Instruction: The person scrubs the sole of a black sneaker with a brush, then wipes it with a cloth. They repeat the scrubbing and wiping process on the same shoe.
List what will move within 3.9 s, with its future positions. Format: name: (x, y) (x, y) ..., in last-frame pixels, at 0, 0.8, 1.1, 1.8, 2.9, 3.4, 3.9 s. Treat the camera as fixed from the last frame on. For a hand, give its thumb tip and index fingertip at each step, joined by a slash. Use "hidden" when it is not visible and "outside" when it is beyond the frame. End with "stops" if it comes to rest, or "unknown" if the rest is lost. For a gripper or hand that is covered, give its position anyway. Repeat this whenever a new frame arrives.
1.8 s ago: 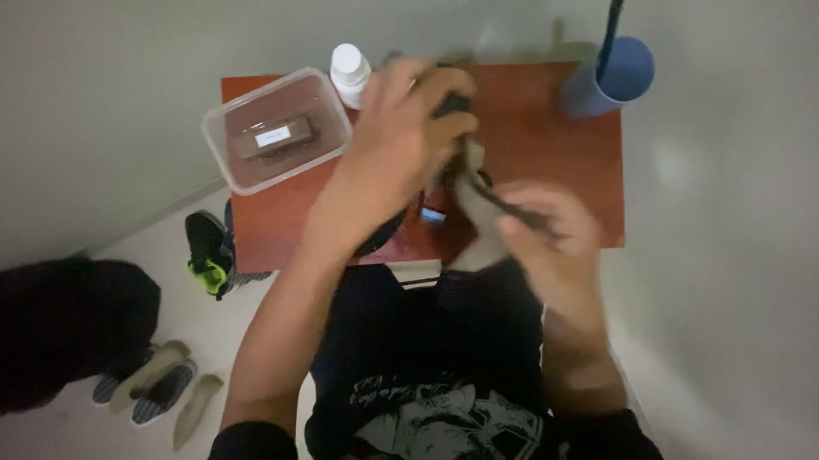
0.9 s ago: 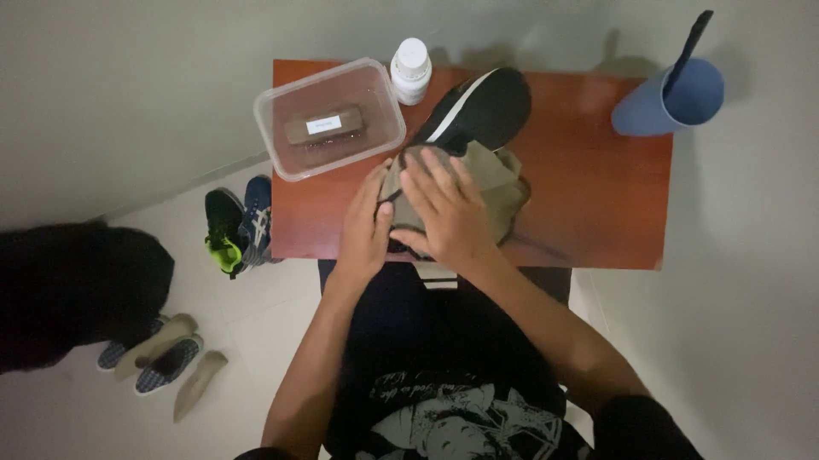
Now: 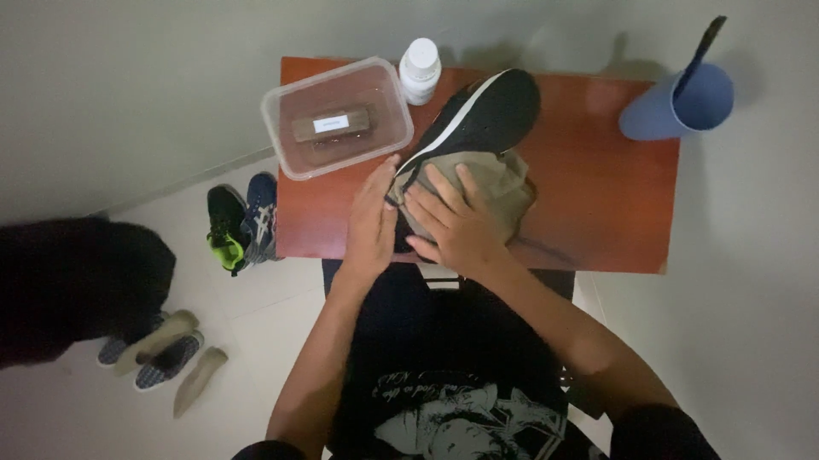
black sneaker with white trim: (458, 151) (457, 147) (462, 150) (475, 156) (470, 149) (472, 148) (496, 152)
grey-beige cloth: (473, 199) (467, 184) (469, 194) (496, 198) (489, 195) (492, 194) (510, 186)
right hand: (404, 239)/(402, 199) (402, 186)/(399, 151) (406, 216)/(398, 194) (471, 225)/(459, 207) (429, 242)/(418, 233) (435, 206)/(429, 186) (505, 203)/(482, 186)

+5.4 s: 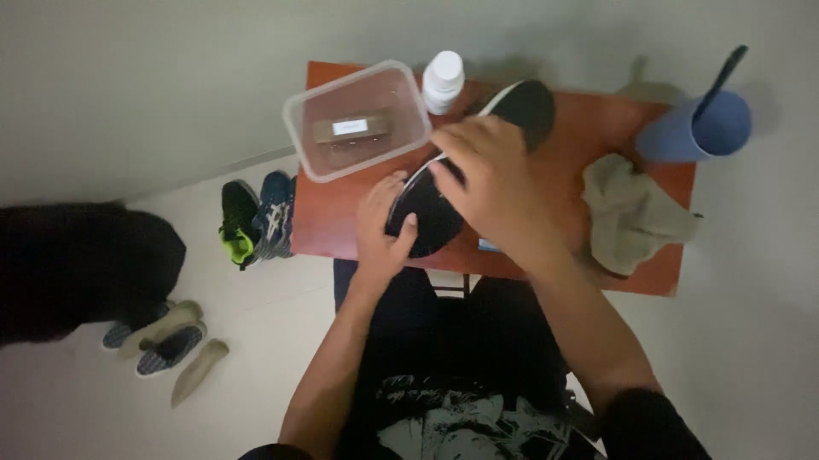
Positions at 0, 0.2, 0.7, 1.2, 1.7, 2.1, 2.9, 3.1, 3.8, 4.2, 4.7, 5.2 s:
wooden shoe brush with white label: (351, 129) (351, 129) (359, 116) (363, 143) (358, 132) (452, 129) (458, 194) (447, 211) (437, 210) (457, 194) (458, 194) (455, 220)
left hand: (417, 212)/(407, 182) (412, 207)/(402, 179) (408, 211)/(401, 185) (414, 208)/(401, 185) (415, 207)/(401, 184) (416, 211)/(405, 184) (438, 224)/(413, 181) (437, 227)/(419, 182) (439, 235)/(420, 177) (437, 236)/(420, 174) (436, 232)/(415, 176) (420, 220)/(418, 175)
right hand: (428, 164)/(427, 140) (355, 140)/(343, 119) (369, 132)/(349, 98) (356, 133)/(357, 132) (351, 116)/(357, 122) (455, 143)/(464, 104) (450, 214)/(474, 178) (437, 226)/(454, 191) (424, 226)/(447, 207) (442, 211)/(471, 190) (444, 210)/(467, 197) (447, 234)/(472, 219)

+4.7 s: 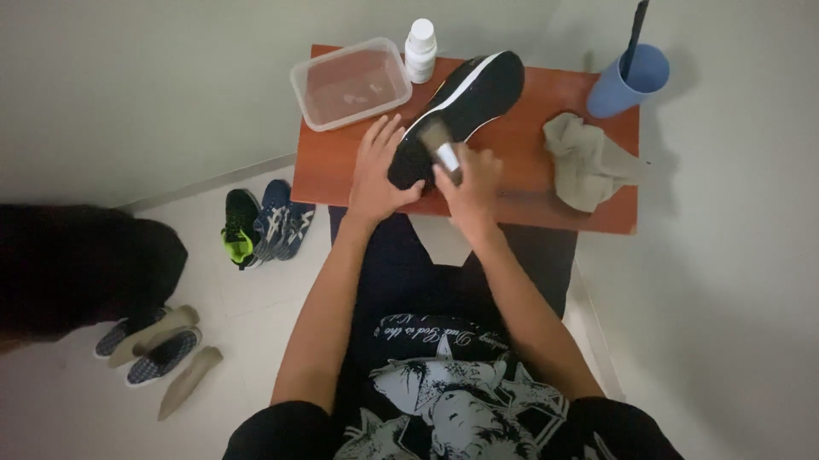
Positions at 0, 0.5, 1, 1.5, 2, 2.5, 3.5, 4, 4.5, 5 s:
wooden shoe brush with white label: (444, 153) (444, 180) (444, 184) (439, 176) (427, 154) (438, 135) (433, 178) (457, 165) (457, 161) (438, 180)
left hand: (427, 181)/(406, 128) (412, 164)/(409, 127) (422, 177)/(409, 127) (432, 184)/(410, 125) (427, 180)/(408, 125) (433, 176)/(408, 121) (431, 177)/(406, 119) (437, 181)/(407, 120) stops
right hand: (432, 167)/(452, 157) (437, 193)/(458, 177) (439, 194)/(459, 175) (431, 189)/(452, 168) (416, 169)/(435, 150) (429, 154)/(450, 129) (427, 190)/(443, 170) (448, 178)/(470, 162) (449, 175)/(470, 159) (431, 195)/(445, 175)

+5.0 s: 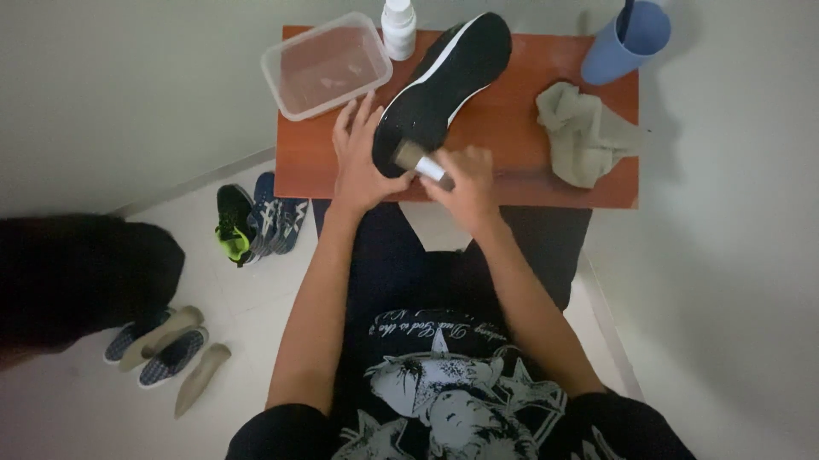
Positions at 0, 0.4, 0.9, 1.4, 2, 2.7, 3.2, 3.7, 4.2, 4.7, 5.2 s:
wooden shoe brush with white label: (426, 166) (447, 139) (431, 158) (439, 158) (434, 163) (436, 159) (438, 151) (442, 150) (432, 161) (441, 153) (438, 152)
left hand: (425, 174)/(387, 107) (424, 172)/(388, 107) (420, 171)/(383, 108) (422, 169)/(386, 106) (400, 146)/(381, 104) (398, 148)/(383, 107) (409, 155)/(385, 110) stops
right hand: (420, 183)/(433, 160) (435, 154)/(457, 136) (426, 173)/(442, 154) (428, 176)/(445, 154) (426, 181)/(445, 155) (429, 178)/(447, 153) (428, 172)/(448, 150) (437, 168)/(453, 146) (432, 180)/(442, 147) (430, 171)/(451, 149) (429, 170)/(451, 147)

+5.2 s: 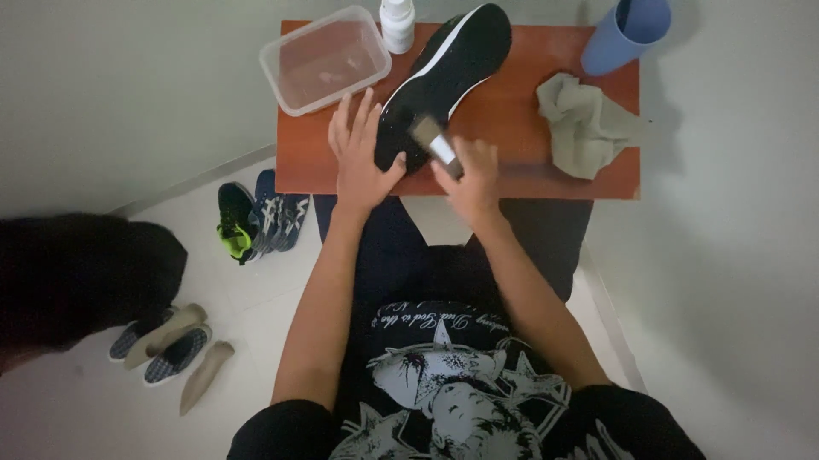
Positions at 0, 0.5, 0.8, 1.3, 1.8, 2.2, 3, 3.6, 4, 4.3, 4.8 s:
wooden shoe brush with white label: (438, 146) (431, 154) (437, 149) (440, 147) (431, 156) (427, 162) (442, 143) (446, 141) (434, 151) (447, 139) (427, 160)
right hand: (429, 164)/(450, 141) (422, 172)/(440, 150) (428, 165)/(448, 146) (434, 162)/(454, 143) (423, 174)/(439, 147) (422, 178)/(437, 152) (433, 160)/(453, 144) (440, 162)/(457, 134) (430, 166)/(444, 143) (436, 157)/(461, 136) (420, 177)/(436, 149)

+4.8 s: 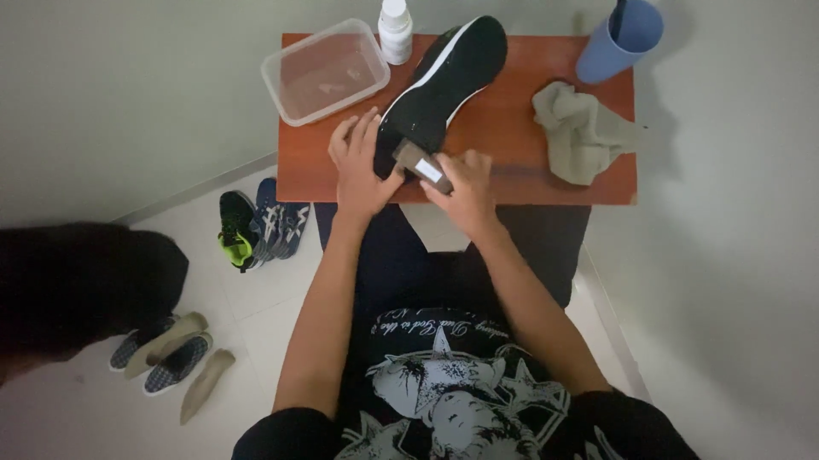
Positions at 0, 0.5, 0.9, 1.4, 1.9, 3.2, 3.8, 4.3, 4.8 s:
wooden shoe brush with white label: (425, 167) (443, 146) (435, 154) (446, 145) (429, 163) (443, 151) (444, 149) (427, 170) (440, 138)
right hand: (418, 184)/(434, 157) (438, 164)/(454, 138) (430, 174)/(450, 150) (437, 161)/(459, 141) (423, 179)/(438, 155) (437, 166)/(461, 146) (432, 167)/(455, 147) (419, 186)/(434, 160) (428, 157)/(452, 137)

